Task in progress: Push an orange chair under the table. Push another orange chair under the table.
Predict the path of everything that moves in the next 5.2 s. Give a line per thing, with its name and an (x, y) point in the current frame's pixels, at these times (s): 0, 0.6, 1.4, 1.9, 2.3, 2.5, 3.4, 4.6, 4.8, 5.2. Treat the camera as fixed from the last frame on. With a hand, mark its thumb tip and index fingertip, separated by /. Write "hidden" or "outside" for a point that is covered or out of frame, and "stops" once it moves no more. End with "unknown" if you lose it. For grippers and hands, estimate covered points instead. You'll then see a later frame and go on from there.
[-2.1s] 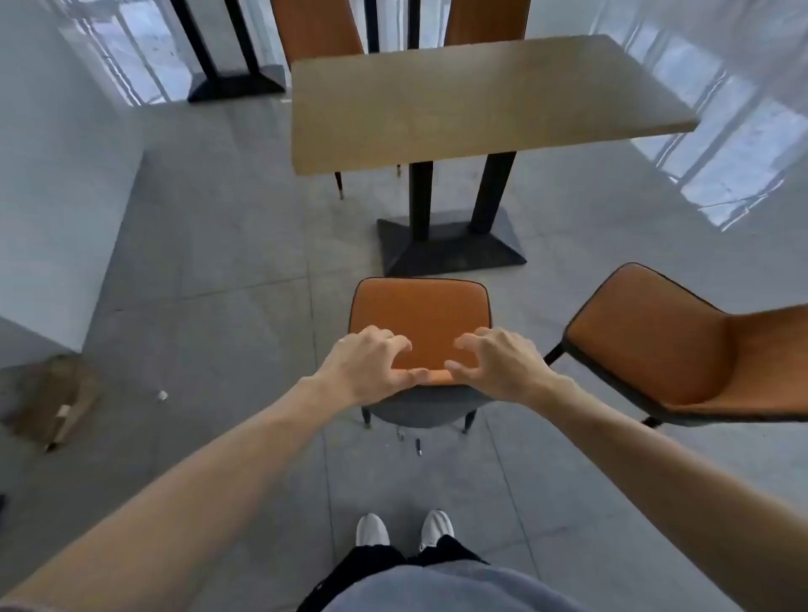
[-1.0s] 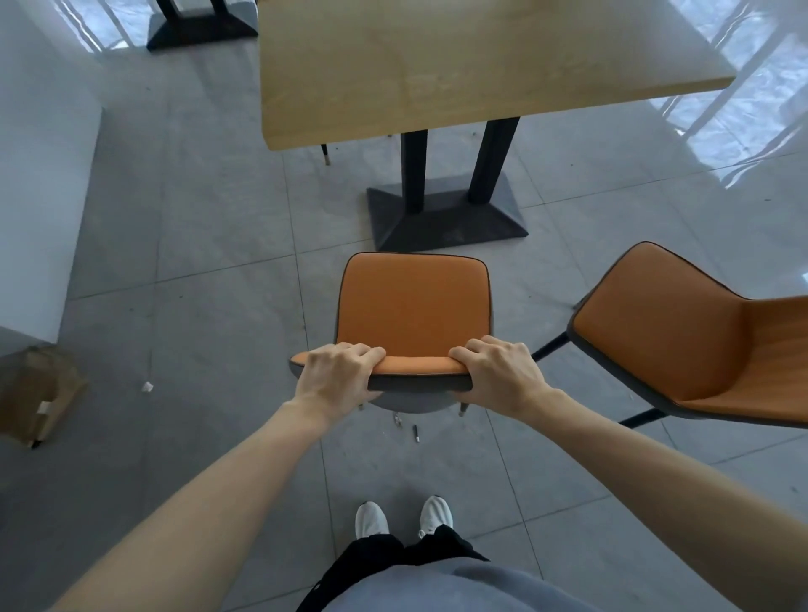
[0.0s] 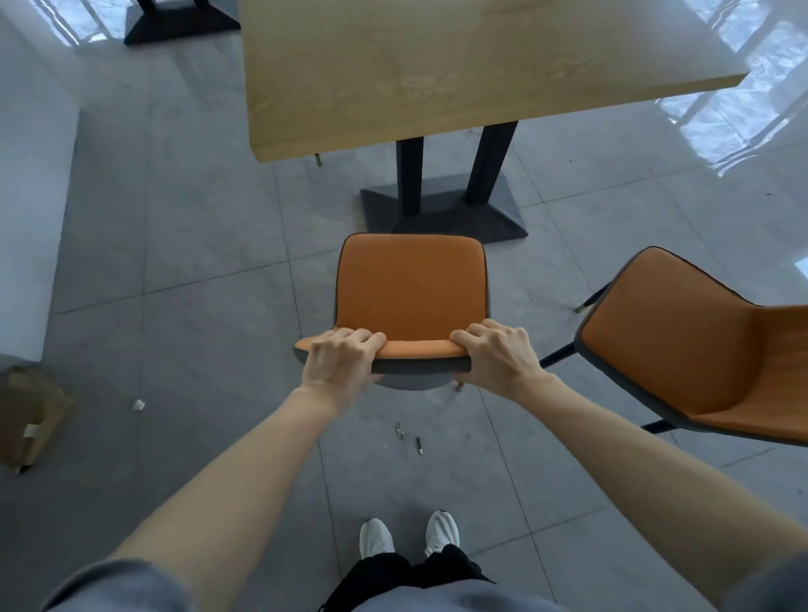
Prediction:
orange chair with grey back: (412, 322) (406, 277) (404, 266) (421, 279) stops
orange chair with grey back: (707, 353) (707, 353) (707, 353) (707, 353) (707, 353) (707, 353) (704, 351) (658, 344) (645, 331) (622, 307)
left hand: (370, 390)/(370, 354) (361, 308)/(360, 282) (373, 270)/(375, 262) (609, 358)/(598, 345) outside outside outside outside outside outside
right hand: (455, 370)/(457, 345) (436, 308)/(441, 284) (446, 281)/(459, 268) (669, 386)/(687, 374) outside outside outside outside outside outside

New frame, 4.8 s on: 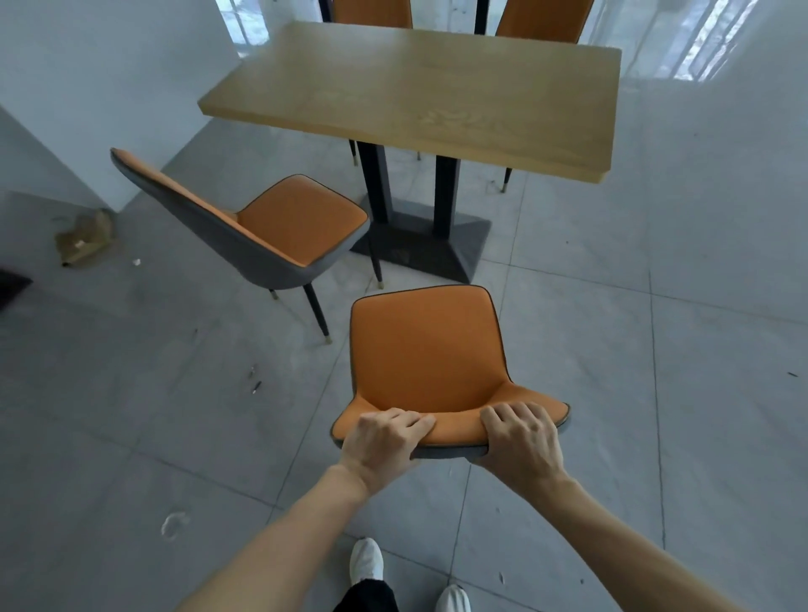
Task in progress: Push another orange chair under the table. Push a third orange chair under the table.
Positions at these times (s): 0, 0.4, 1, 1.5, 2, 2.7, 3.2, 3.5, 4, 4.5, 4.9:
orange chair with grey back: (432, 379) (430, 347) (439, 304) (442, 279) (439, 269) (437, 267) (412, 277) stops
left hand: (416, 469)/(425, 427) (401, 398)/(414, 364) (428, 325)/(433, 292) (435, 287)/(438, 261) (444, 269)/(445, 246) (468, 227)/(466, 229) (657, 212)/(648, 203) (732, 155)/(719, 151) (736, 96)/(722, 99) (734, 34)/(719, 41) outside
right hand: (473, 444)/(495, 436) (454, 385)/(476, 376) (470, 309)/(490, 297) (477, 276)/(494, 259) (474, 267)/(493, 250) (504, 234)/(515, 223) (669, 225)/(680, 212) (740, 175)/(746, 165) (758, 96)/(761, 97) (750, 37)/(747, 41) outside

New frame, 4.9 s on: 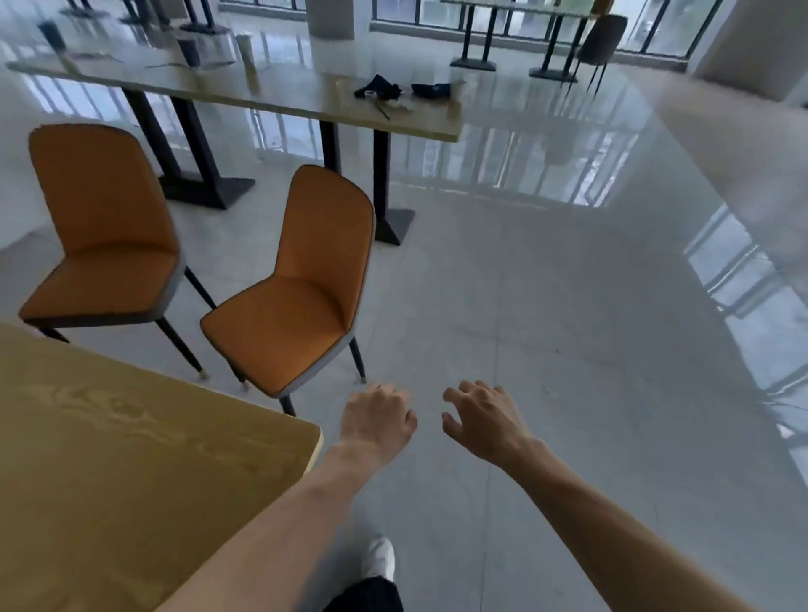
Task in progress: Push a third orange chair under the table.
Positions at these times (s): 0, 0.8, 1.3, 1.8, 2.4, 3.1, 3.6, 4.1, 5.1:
orange chair with grey back: (303, 288) (303, 288) (303, 288) (308, 273) (308, 292) (279, 328) (265, 357) (260, 371) (256, 393)
left hand: (410, 403)/(404, 400) (389, 192)/(380, 189) (368, 177)/(339, 176) (349, 186)/(328, 192) (364, 202)/(353, 206) (334, 217)/(331, 214) (320, 239)/(315, 241) (313, 241)/(309, 248) (307, 233)/(303, 240)
right hand: (443, 408)/(448, 395) (407, 193)/(406, 191) (373, 164)/(366, 162) (343, 181)/(320, 179) (336, 186)/(323, 189) (302, 201)/(286, 201) (297, 219)/(281, 216) (291, 222)/(273, 223) (282, 215)/(268, 218)

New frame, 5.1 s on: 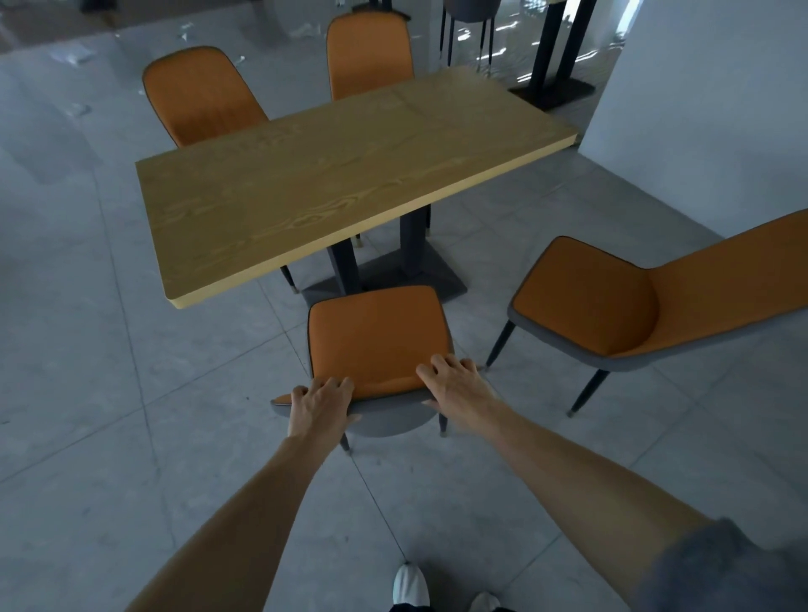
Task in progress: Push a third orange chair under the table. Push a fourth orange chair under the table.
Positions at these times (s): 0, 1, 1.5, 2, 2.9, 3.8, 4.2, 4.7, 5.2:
orange chair with grey back: (631, 303) (631, 303) (631, 303) (651, 308) (640, 310) (560, 269) (541, 257) stops
left hand: (362, 410)/(347, 392) (775, 337)/(754, 336) outside outside outside/(798, 274) (692, 236)/(680, 229) (664, 225)/(655, 218) (664, 214)/(644, 209) (668, 218)/(638, 201)
right hand: (427, 400)/(424, 373) outside outside outside (807, 250)/(801, 244) (694, 212)/(688, 203) (665, 202)/(658, 199) (673, 207)/(656, 195) (677, 204)/(649, 192)

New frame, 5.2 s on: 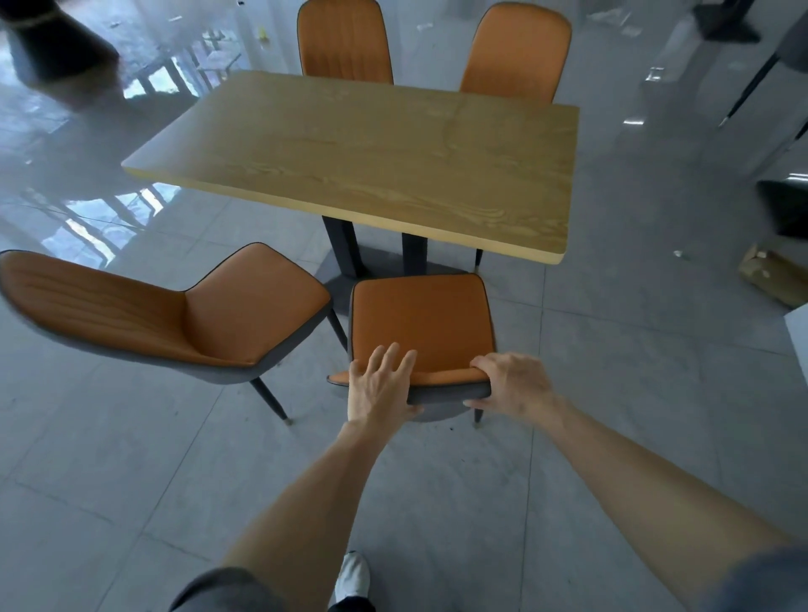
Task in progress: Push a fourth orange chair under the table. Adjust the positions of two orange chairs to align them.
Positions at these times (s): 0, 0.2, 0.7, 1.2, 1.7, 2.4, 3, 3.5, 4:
orange chair with grey back: (423, 351) (418, 349) (388, 339) (361, 324) (357, 325) (350, 329) (490, 353) stops
left hand: (425, 406)/(412, 356) (413, 386)/(407, 378) (378, 374)/(375, 370) (334, 347)/(336, 342) (327, 355)/(324, 346) (275, 319)/(279, 325) (66, 285)/(87, 275) (19, 314)/(58, 276) (37, 303)/(52, 292)
right hand: (463, 405)/(471, 366) (463, 399)/(478, 381) (432, 395)/(445, 381) (390, 385)/(404, 366) (378, 385)/(393, 368) (302, 343)/(321, 339) (75, 315)/(112, 302) (17, 329)/(61, 295) (47, 330)/(69, 307)

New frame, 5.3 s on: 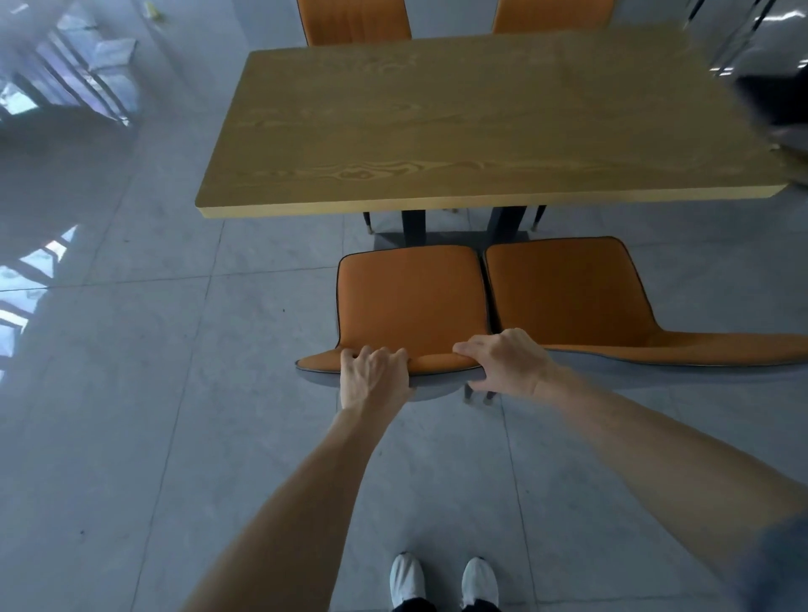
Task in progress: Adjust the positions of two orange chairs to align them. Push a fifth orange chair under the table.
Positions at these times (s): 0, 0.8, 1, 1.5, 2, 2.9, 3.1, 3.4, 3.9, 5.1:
orange chair with grey back: (407, 331) (413, 328) (411, 332) (445, 310) stops
left hand: (403, 372)/(397, 367) (395, 377)/(379, 375) (331, 368)/(320, 361) (130, 310)/(130, 303) (100, 196)/(107, 193) (123, 40)/(131, 39) (156, 14)/(166, 12) outside outside outside
right hand: (463, 381)/(454, 346) (433, 386)/(428, 357) (365, 380)/(369, 362) (169, 303)/(179, 284) (128, 193)/(137, 189) (133, 40)/(142, 40) (164, 16)/(173, 17) outside outside outside

